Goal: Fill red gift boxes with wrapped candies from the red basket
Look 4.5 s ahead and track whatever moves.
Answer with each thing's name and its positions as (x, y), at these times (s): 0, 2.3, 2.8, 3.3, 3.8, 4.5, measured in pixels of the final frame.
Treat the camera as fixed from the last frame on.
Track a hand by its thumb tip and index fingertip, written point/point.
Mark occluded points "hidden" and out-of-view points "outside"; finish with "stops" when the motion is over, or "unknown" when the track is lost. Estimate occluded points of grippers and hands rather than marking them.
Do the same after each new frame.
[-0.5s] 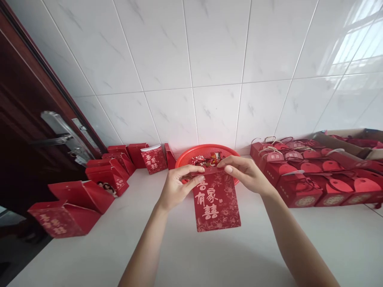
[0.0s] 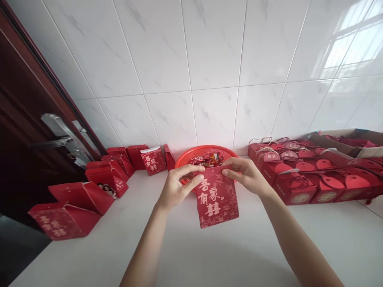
red gift box with gold characters: (216, 197) hidden (361, 202) stops
red gift box with gold characters: (60, 222) (51, 228) (75, 217) (96, 208) (205, 207) (208, 211)
left hand: (204, 177)/(205, 171) (91, 178)/(82, 170) unknown
right hand: (222, 171)/(220, 172) (241, 213)/(240, 214) (238, 218)/(236, 223) (236, 223)/(233, 228) (238, 219)/(235, 223) (219, 179)/(219, 178)

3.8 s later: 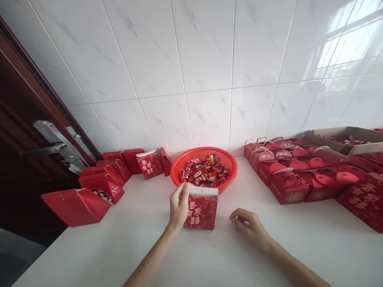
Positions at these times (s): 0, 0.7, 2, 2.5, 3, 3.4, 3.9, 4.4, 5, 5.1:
handful of red and yellow wrapped candies: hidden hidden (207, 163) (220, 158) stops
left hand: (189, 184)/(188, 196) (195, 165)/(197, 173) (199, 160)/(201, 162) (199, 184)/(203, 178) (202, 191)/(200, 182) (203, 172)/(198, 175) (201, 176)/(197, 178) (201, 192)/(208, 189) (203, 186)/(213, 185) (205, 186)/(214, 186)
right hand: (234, 220)/(232, 224) (215, 180)/(215, 180) (210, 164)/(208, 164) (218, 153)/(217, 155) (215, 154)/(215, 157) stops

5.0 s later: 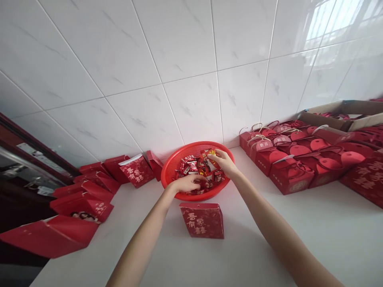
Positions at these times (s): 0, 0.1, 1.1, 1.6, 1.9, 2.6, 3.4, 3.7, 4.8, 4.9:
left hand: (198, 190)/(210, 186) (201, 189)/(211, 187) (194, 162)/(196, 158) (200, 171)/(204, 162) (201, 172)/(205, 161) (198, 194)/(202, 192) (197, 167)/(197, 159) (198, 166)/(197, 164) (197, 166)/(198, 160) (196, 164)/(197, 160)
right hand: (206, 154)/(208, 155) (206, 154)/(208, 155) (211, 150)/(214, 154) (204, 158)/(207, 156) (201, 164)/(205, 159) (207, 159)/(210, 157) (207, 160)/(209, 156) (205, 161)/(205, 156) (201, 160)/(205, 156) (201, 159)/(205, 156)

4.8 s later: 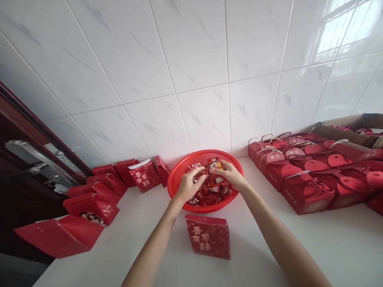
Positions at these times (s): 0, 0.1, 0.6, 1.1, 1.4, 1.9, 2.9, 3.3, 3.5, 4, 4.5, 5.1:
red gift box with gold characters: (208, 237) (208, 237) (208, 237) (208, 237) (208, 237) (208, 237) (210, 237) (213, 239) (214, 241) stops
handful of red and yellow wrapped candies: (216, 167) (216, 166) (215, 167) (215, 168) (214, 168) (220, 165) (227, 175) (216, 196) (212, 202) (212, 200) (204, 209) (209, 224)
left hand: (205, 175)/(206, 169) (203, 173)/(205, 169) (204, 174)/(206, 170) (209, 179)/(210, 178) (208, 176)/(206, 183) (206, 175)/(205, 174) (198, 214)/(198, 223) (204, 226)/(209, 211) (206, 232)/(210, 213) (206, 235)/(210, 215) (206, 235)/(208, 212) (208, 238)/(210, 211)
right hand: (210, 170)/(213, 166) (210, 169)/(213, 166) (209, 173)/(212, 168) (209, 175)/(212, 169) (208, 176)/(211, 170) (213, 168)/(213, 164) (220, 192)/(216, 175) (214, 219)/(205, 199) (208, 224)/(203, 208) (204, 223)/(203, 198) (202, 218)/(195, 214) (212, 220)/(210, 220)

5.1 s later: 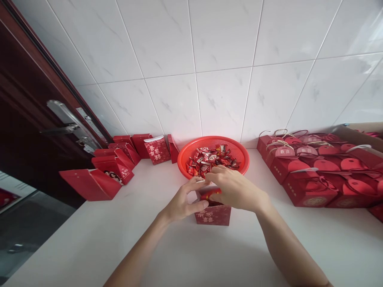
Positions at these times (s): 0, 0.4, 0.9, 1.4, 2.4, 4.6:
red gift box with gold characters: (213, 211) (212, 207) (213, 205) (214, 202) (242, 186) hidden
left hand: (209, 204)/(213, 185) (207, 192)/(213, 185) (203, 196)/(202, 178) (197, 173)/(196, 169) (220, 160)/(221, 163) (241, 264)/(252, 269)
right hand: (215, 191)/(213, 191) (218, 186)/(218, 182) (223, 184)/(226, 190) (225, 164)/(223, 171) (247, 158)/(245, 160) (303, 200)/(303, 196)

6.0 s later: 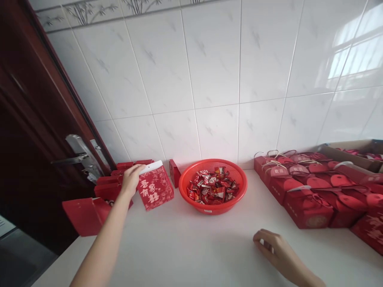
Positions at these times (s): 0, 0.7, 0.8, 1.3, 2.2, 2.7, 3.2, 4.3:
red gift box with gold characters: (154, 186) (202, 225) stops
handful of red and white wrapped candies: hidden hidden hidden hidden (217, 170) (229, 168) (231, 169) (226, 171)
left hand: (147, 164)/(147, 169) (197, 186)/(199, 194) (202, 179)/(202, 185) (214, 183)/(215, 178) (214, 173)/(215, 164) (215, 186)/(222, 181) (216, 189)/(223, 185) (212, 167)/(216, 166)
right hand: (257, 240)/(255, 249) (260, 240)/(258, 250) (259, 240)/(257, 249) (260, 234)/(257, 242) (219, 172)/(222, 170) (230, 166)/(230, 168) (230, 166)/(232, 166) (222, 170)/(223, 171)

